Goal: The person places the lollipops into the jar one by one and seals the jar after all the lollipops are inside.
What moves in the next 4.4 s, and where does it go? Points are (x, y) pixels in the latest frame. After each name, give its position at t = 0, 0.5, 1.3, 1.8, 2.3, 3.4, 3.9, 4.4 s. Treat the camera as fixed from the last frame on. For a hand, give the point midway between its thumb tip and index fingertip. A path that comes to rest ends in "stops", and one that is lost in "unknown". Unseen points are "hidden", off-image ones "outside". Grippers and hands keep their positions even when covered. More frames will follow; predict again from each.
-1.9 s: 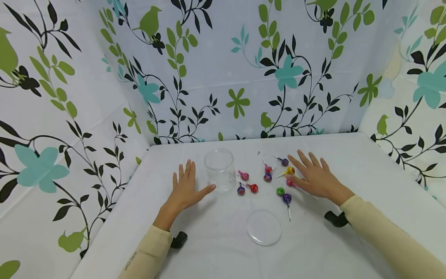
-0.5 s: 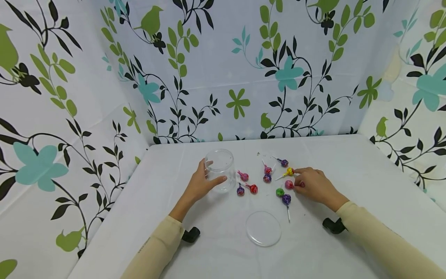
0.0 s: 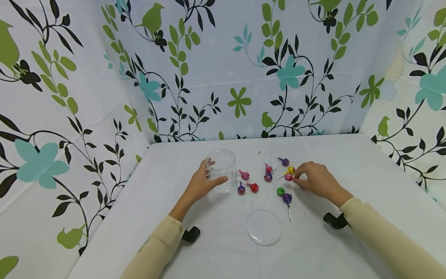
pink lollipop: (289, 177) (285, 171) (265, 161) (251, 158) (238, 156) (213, 161) (218, 183) (218, 183)
right hand: (290, 181) (286, 175) (269, 164) (255, 161) (244, 159) (220, 162) (219, 161) (234, 156)

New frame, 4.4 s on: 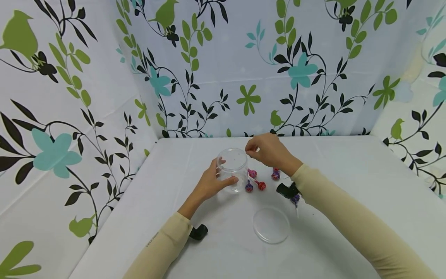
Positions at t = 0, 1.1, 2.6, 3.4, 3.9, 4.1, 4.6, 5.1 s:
yellow lollipop: (299, 171) (299, 171) (296, 169) (299, 166) (299, 163) (298, 161) (294, 159) (286, 154)
right hand: (243, 153) (290, 159) (291, 169) (294, 167) (294, 163) (293, 162) (289, 159) (281, 154)

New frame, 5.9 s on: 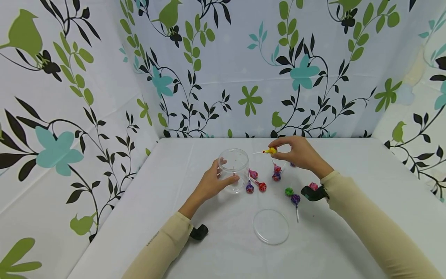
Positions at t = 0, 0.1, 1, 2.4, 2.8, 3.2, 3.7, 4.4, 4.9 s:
yellow lollipop: (272, 151) (270, 150) (249, 152) (245, 179) stops
right hand: (268, 152) (266, 152) (245, 153) (240, 156) (252, 157) (262, 158) (273, 159) (290, 165) (298, 170)

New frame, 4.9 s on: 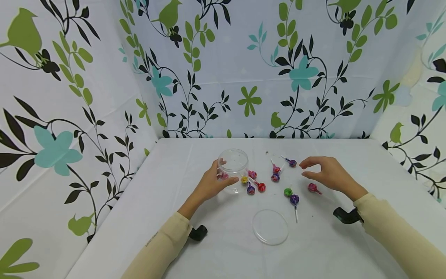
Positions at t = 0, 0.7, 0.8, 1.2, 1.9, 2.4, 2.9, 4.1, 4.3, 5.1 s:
pink lollipop: (312, 188) (312, 188) (312, 188) (312, 188) (312, 187) (311, 188) (311, 186) (288, 169) (285, 167) (268, 157)
right hand: (297, 171) (304, 177) (304, 177) (307, 182) (308, 190) (309, 190) (308, 187) (287, 171) (284, 169) (268, 159)

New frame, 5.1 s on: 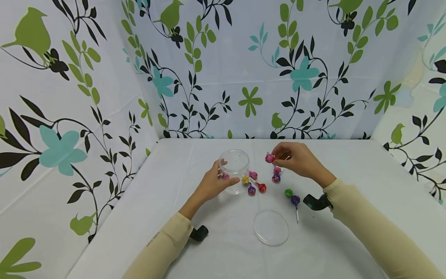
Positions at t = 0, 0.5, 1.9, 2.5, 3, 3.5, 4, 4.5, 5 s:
pink lollipop: (270, 158) (255, 155) (236, 156) (239, 187) stops
right hand: (269, 160) (255, 158) (235, 158) (236, 159) (265, 159) (280, 162) (281, 184) (288, 190) (291, 193)

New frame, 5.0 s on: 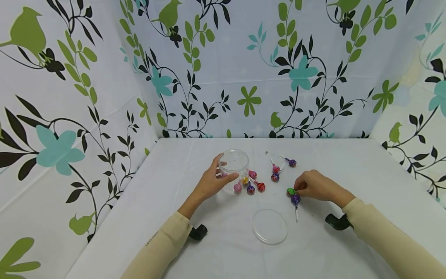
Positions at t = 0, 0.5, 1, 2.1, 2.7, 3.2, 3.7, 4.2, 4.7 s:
green lollipop: (291, 191) (289, 187) (284, 177) (269, 163) (255, 158) (244, 156) (236, 157) (230, 157) hidden
right hand: (290, 193) (289, 188) (286, 180) (271, 166) (257, 161) (246, 159) (238, 159) (233, 159) (234, 158)

